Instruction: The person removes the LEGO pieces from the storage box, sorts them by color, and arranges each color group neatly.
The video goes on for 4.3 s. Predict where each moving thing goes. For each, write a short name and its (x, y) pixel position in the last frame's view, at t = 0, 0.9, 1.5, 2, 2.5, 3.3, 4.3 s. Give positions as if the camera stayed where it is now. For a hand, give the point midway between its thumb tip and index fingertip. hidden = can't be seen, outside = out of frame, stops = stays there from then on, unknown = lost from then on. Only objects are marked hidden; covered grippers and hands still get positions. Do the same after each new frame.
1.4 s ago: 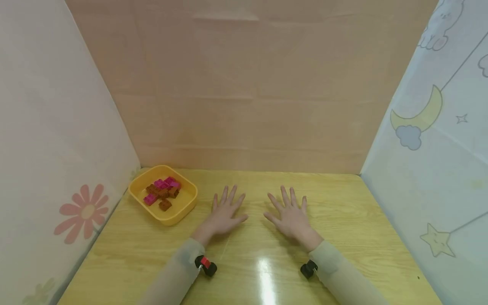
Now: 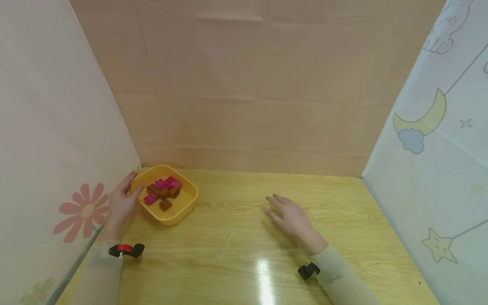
yellow plastic storage box: (164, 196) (169, 195) (187, 192) (207, 192) (215, 194) (223, 196) (226, 197)
brown square LEGO brick: (165, 205) (171, 205) (193, 201) (213, 201) (221, 203) (229, 204) (233, 205)
brown square LEGO brick: (175, 192) (179, 192) (193, 189) (212, 189) (220, 190) (226, 191) (230, 192)
brown square LEGO brick: (164, 193) (168, 193) (185, 193) (205, 194) (212, 196) (220, 197) (223, 199)
left hand: (139, 179) (140, 184) (161, 188) (181, 193) (191, 196) (199, 197) (201, 198)
right hand: (270, 207) (268, 207) (270, 204) (273, 199) (271, 194) (252, 190) (240, 197)

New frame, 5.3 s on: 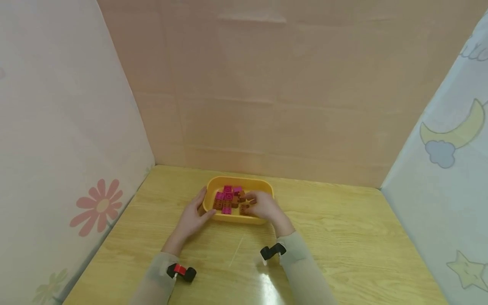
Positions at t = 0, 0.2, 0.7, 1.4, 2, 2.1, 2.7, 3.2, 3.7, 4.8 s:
brown square LEGO brick: (245, 209) (245, 209) (243, 209) (246, 197) (275, 186) (279, 186) (297, 198) (293, 200) stops
right hand: (246, 206) (246, 208) (247, 210) (250, 198) (283, 189) (286, 189) (304, 200) (301, 202) stops

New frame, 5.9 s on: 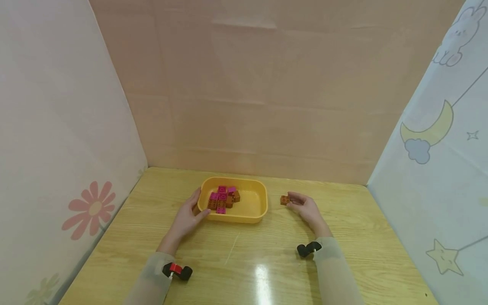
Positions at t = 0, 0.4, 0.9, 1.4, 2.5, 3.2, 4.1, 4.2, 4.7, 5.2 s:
right hand: (292, 199) (293, 199) (294, 199) (300, 194) (282, 187) (241, 186) (240, 190) (240, 190) (239, 191) (240, 194)

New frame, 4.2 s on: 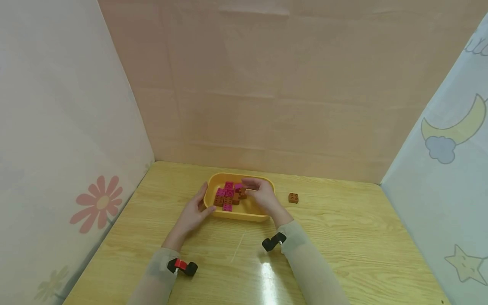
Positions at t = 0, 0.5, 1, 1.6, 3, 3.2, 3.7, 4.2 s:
brown square LEGO brick: (242, 194) (243, 193) (243, 194) (243, 195) (242, 196) (243, 194) (250, 187) (255, 186)
right hand: (247, 187) (246, 188) (246, 191) (246, 195) (245, 198) (245, 197) (251, 189) (258, 187)

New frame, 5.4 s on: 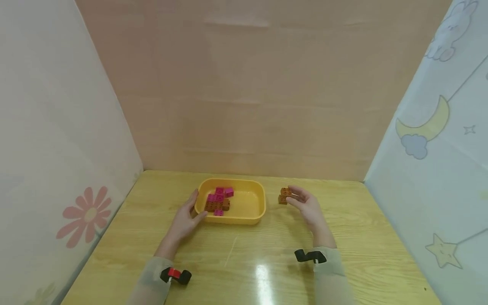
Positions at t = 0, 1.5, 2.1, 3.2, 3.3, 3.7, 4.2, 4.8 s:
brown square LEGO brick: (286, 192) (294, 200) stops
right hand: (293, 193) (300, 201) stops

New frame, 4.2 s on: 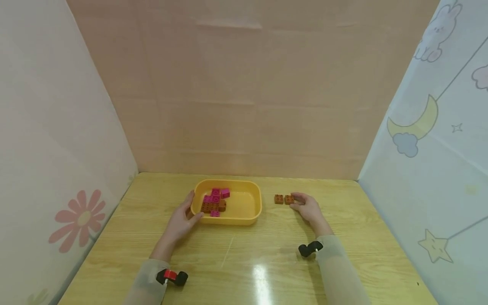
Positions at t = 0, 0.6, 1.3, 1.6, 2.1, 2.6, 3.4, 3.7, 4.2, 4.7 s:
right hand: (296, 201) (296, 201) (296, 200) (295, 200) (295, 200) (297, 199) (271, 191) (252, 193) (229, 197) (227, 201)

